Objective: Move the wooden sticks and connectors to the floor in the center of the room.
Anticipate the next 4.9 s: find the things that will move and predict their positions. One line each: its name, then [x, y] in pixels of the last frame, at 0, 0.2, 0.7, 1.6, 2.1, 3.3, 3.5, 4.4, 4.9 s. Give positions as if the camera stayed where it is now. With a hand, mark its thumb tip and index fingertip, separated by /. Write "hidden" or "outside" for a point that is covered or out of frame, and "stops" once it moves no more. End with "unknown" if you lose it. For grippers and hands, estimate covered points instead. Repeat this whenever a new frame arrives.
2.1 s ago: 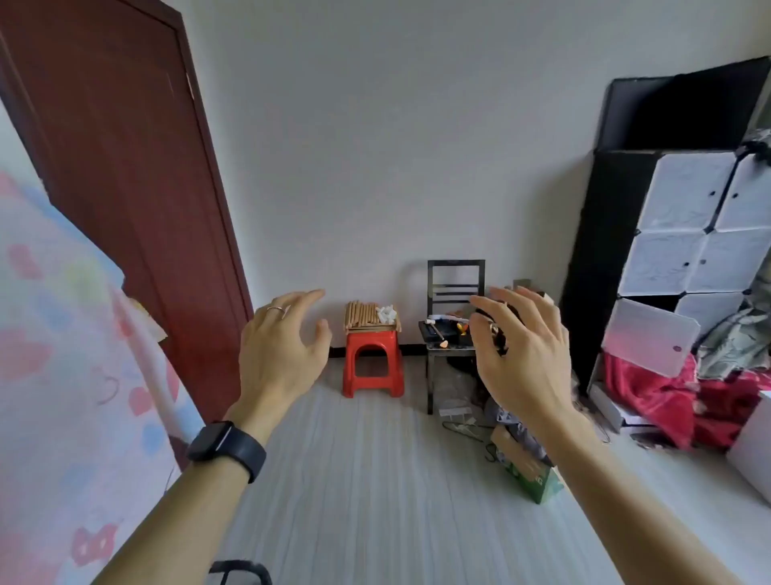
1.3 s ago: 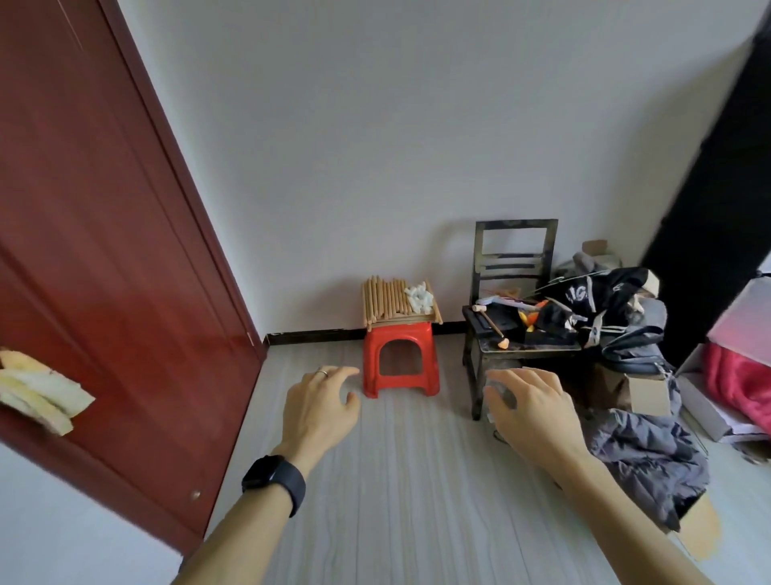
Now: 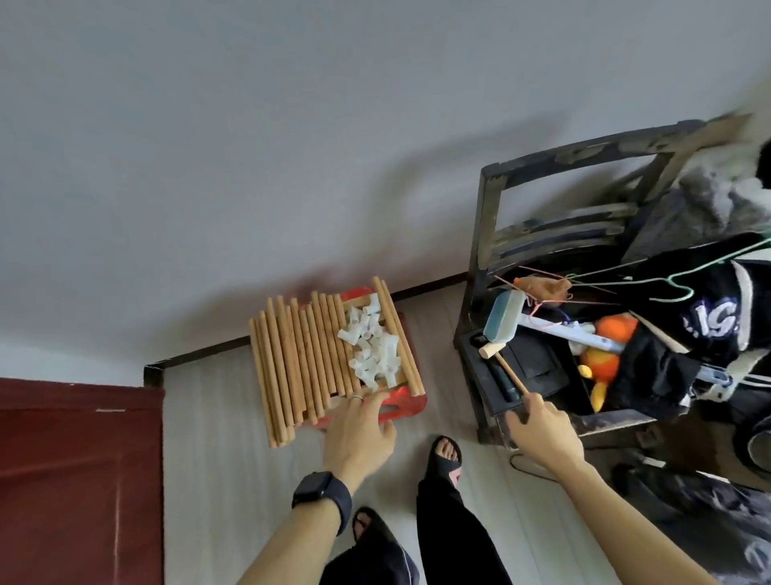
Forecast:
small wooden mallet: [507, 368] [503, 366] [497, 381] [315, 362] [326, 370] [461, 392] [677, 520] hidden hidden
slatted wooden shelf panel: [345, 358] [345, 358] [345, 358] [345, 358] [342, 359] [512, 425] outside hidden hidden
stack of slatted wooden panels: hidden hidden hidden hidden [336, 360] [507, 446] outside hidden hidden
pile of white plastic connectors: [370, 345] [370, 345] [370, 345] [370, 345] [375, 344] [615, 497] outside hidden hidden
bunch of wooden sticks: [270, 376] [270, 376] [270, 376] [270, 376] [278, 378] [373, 335] [575, 429] hidden hidden
left hand: [389, 418]/[390, 391] [399, 387]/[390, 357] [383, 380]/[384, 355] [267, 358]/[256, 356] [259, 347]/[272, 364] [393, 260]/[373, 315] [671, 361]/[576, 392] unknown
right hand: [507, 410]/[520, 401] [505, 380]/[518, 374] [507, 390]/[509, 393] [316, 362]/[327, 351] [392, 318]/[394, 328] [724, 501]/[693, 486] outside unknown

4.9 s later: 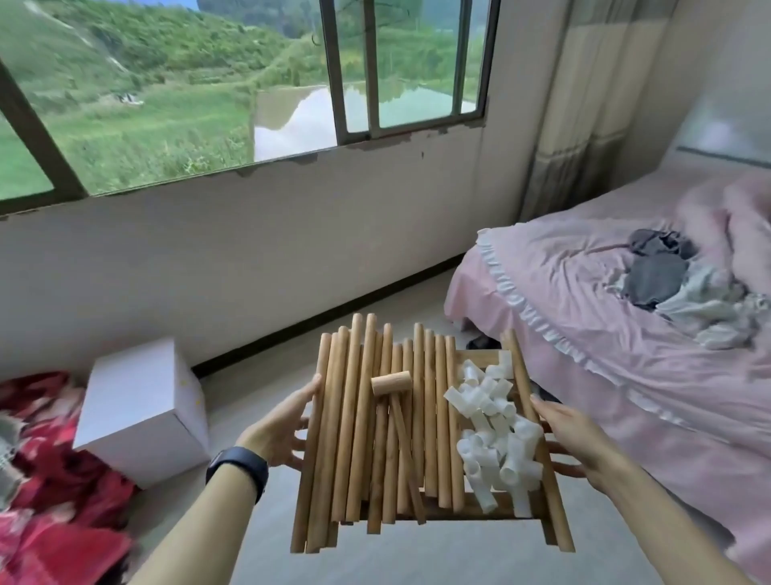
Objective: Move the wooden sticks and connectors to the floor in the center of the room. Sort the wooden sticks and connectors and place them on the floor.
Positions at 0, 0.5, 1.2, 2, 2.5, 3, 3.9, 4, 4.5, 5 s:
small wooden mallet: [401, 432] [424, 371] [440, 492] [417, 521] [415, 515] [415, 514] [497, 487] [504, 490] [518, 501] [532, 512]
slatted wooden shelf panel: [434, 437] [446, 368] [449, 484] [425, 516] stops
stack of slatted wooden panels: [434, 451] [448, 373] [451, 488] [426, 520] stops
pile of white plastic connectors: [494, 432] [484, 360] [476, 470] [447, 504] [445, 498] stops
bunch of wooden sticks: [331, 434] [379, 376] [406, 500] [391, 532] [391, 526] stops
bunch of wooden sticks: hidden hidden [454, 474] [429, 508] [425, 502] stops
left hand: [323, 376]/[314, 399] [365, 340]/[368, 372] [391, 471]/[399, 485] [377, 507]/[383, 522] [386, 512]/[373, 512] [406, 536]/[392, 529] [436, 530]/[430, 509] [440, 534]/[434, 513] [440, 546]/[435, 517] [439, 547]/[435, 518]
right hand: [531, 396]/[518, 413] [505, 337]/[497, 346] [484, 453]/[479, 457] [450, 484]/[454, 489] [449, 487]/[459, 477] [419, 532]/[424, 519] [497, 507]/[502, 508] [506, 508]/[512, 510] [526, 523]/[525, 512] [523, 538]/[534, 524]

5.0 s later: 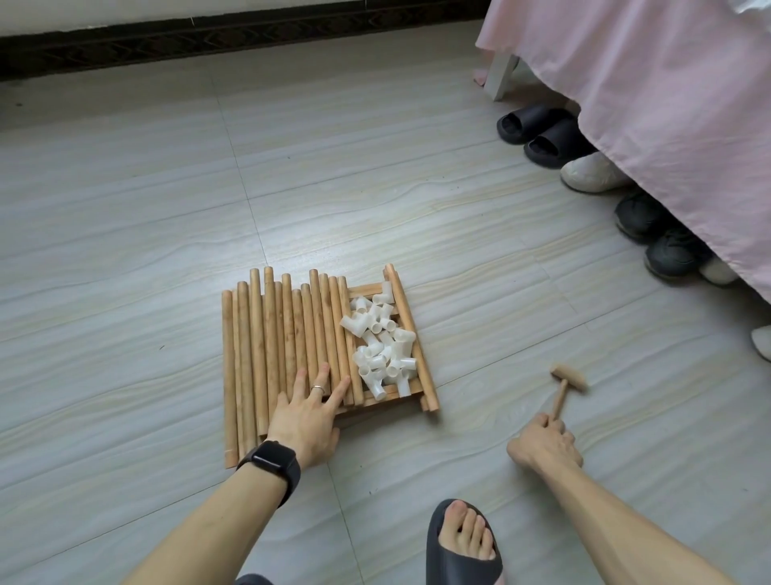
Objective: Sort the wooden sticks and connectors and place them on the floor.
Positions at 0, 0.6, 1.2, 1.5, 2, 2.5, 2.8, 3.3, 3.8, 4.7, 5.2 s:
small wooden mallet: [561, 398] [538, 390] stops
bunch of wooden sticks: [243, 368] [243, 368] [249, 354] [249, 359] [251, 360] [244, 366] [239, 370] [218, 383] [152, 447] [144, 483] [142, 496]
bunch of wooden sticks: [337, 341] [337, 341] [337, 341] [337, 341] [340, 337] [340, 339] [341, 340] [340, 342] [216, 420] [160, 483] [149, 483]
left hand: [338, 423]/[346, 369] [323, 395]/[323, 362] [279, 369]/[218, 356] [265, 375]/[223, 349] [263, 382]/[226, 352] [236, 390]/[222, 375] [229, 388]/[218, 382] [222, 395]/[209, 388] [145, 475]/[126, 468] [131, 497]/[99, 472] [128, 514]/[88, 484]
right hand: [523, 439]/[550, 418] [412, 376]/[423, 354] [311, 380]/[314, 364] [317, 371]/[325, 362] [328, 365]/[346, 349] [316, 358]/[351, 328] [315, 357]/[354, 325] [320, 340]/[335, 342] [180, 433]/[201, 425] [153, 513]/[160, 476] [171, 538]/[161, 487]

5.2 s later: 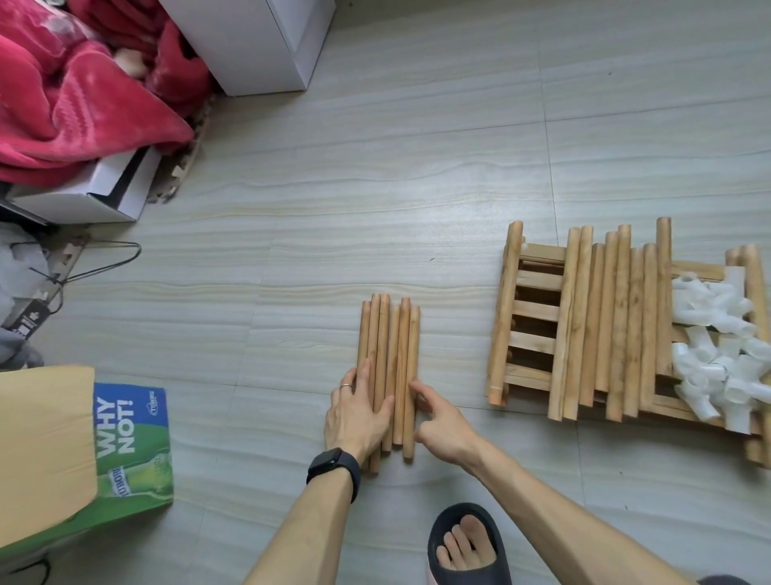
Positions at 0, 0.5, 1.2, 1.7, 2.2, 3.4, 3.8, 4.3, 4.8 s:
bunch of wooden sticks: [373, 376] [371, 374] [343, 378] stops
bunch of wooden sticks: [571, 323] [571, 323] [611, 318] [604, 314] [591, 303] [372, 375] [370, 373] stops
bunch of wooden sticks: [653, 316] [653, 316] [689, 314] [664, 322] [653, 321] [416, 382] [426, 392] stops
left hand: [390, 394]/[365, 355] [418, 342]/[395, 306] [596, 343]/[556, 314] [573, 334]/[548, 316] [563, 335]/[538, 308] [387, 393]/[348, 356] [409, 377]/[358, 350] [419, 411]/[378, 363] [412, 388]/[366, 351]
right hand: [423, 435]/[414, 384] [476, 375]/[464, 341] [649, 334]/[671, 318] [618, 329]/[665, 323] [637, 333]/[659, 317] [431, 404]/[446, 372] [433, 446]/[424, 394] [436, 450]/[430, 401] [428, 446]/[432, 398]

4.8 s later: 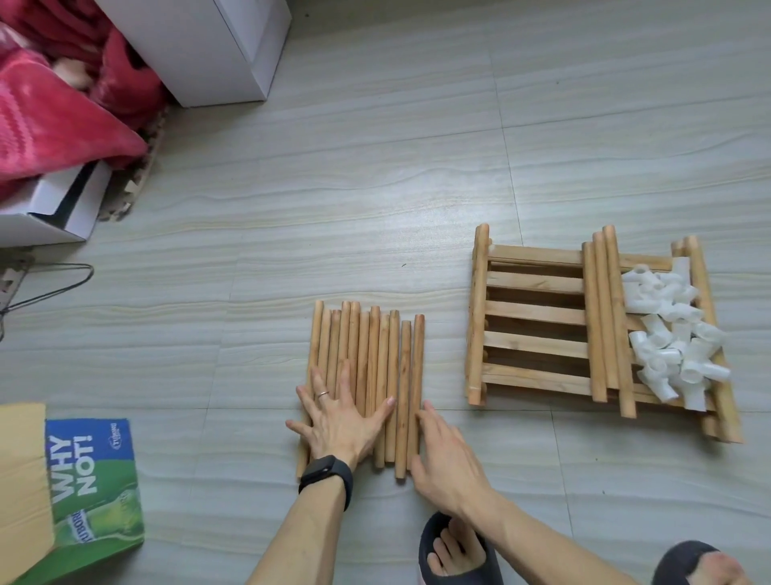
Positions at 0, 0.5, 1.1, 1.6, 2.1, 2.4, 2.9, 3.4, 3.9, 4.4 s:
bunch of wooden sticks: [410, 396] [390, 395] hidden hidden hidden hidden hidden hidden hidden hidden
pair of wooden sticks: [600, 317] [600, 317] [600, 317] [612, 304] [404, 349] [408, 379] [386, 379] stops
single wooden stick: [619, 321] [619, 321] [634, 319] [604, 315] [507, 333] [443, 394] [420, 391] [301, 371] [295, 397] [277, 390]
left hand: [392, 395]/[343, 362] [372, 393]/[333, 359] [583, 339]/[566, 322] [592, 333]/[581, 324] [404, 359]/[373, 344] [415, 405]/[392, 384] [408, 388]/[415, 384] [296, 379]/[298, 362] [289, 409]/[276, 394] [351, 393]/[285, 373]
right hand: [411, 452]/[412, 403] [417, 421]/[409, 390] [623, 325]/[622, 330] [587, 326]/[593, 328] [497, 339]/[497, 337] [439, 392]/[440, 392] [413, 395]/[424, 389] [417, 397]/[420, 369] [401, 419]/[408, 380] [387, 439]/[378, 384]

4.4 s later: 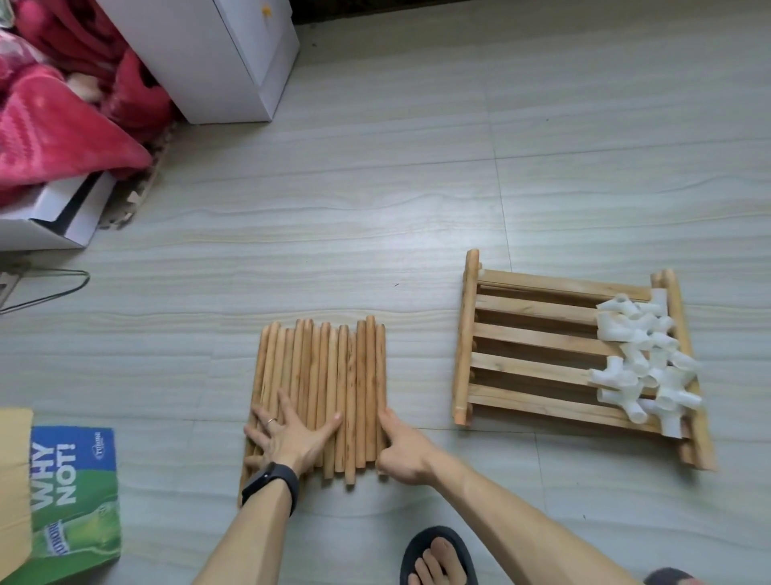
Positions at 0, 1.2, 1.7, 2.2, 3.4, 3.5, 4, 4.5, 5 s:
slatted wooden shelf panel: [573, 346] [567, 344] [651, 342] outside [525, 356] [520, 365] [519, 363] [528, 365] [528, 365]
stack of slatted wooden panels: [567, 358] [562, 358] [643, 356] outside outside stops
pile of white plastic connectors: [644, 359] [632, 356] [722, 365] outside [575, 364] [569, 371] [567, 373] [579, 372] [575, 369]
left hand: [340, 409]/[275, 388] [481, 376]/[456, 367] [548, 376]/[551, 358] [672, 365]/[683, 330] [432, 393]/[424, 378] [426, 396]/[417, 383] [419, 391]/[417, 384] [493, 388]/[473, 338] [566, 408]/[558, 352]
right hand: [373, 457]/[367, 401] [674, 407]/[686, 404] outside outside [639, 430]/[635, 419] [634, 431]/[633, 420] [626, 440]/[627, 419] [633, 447]/[642, 395] [571, 428]/[584, 344]

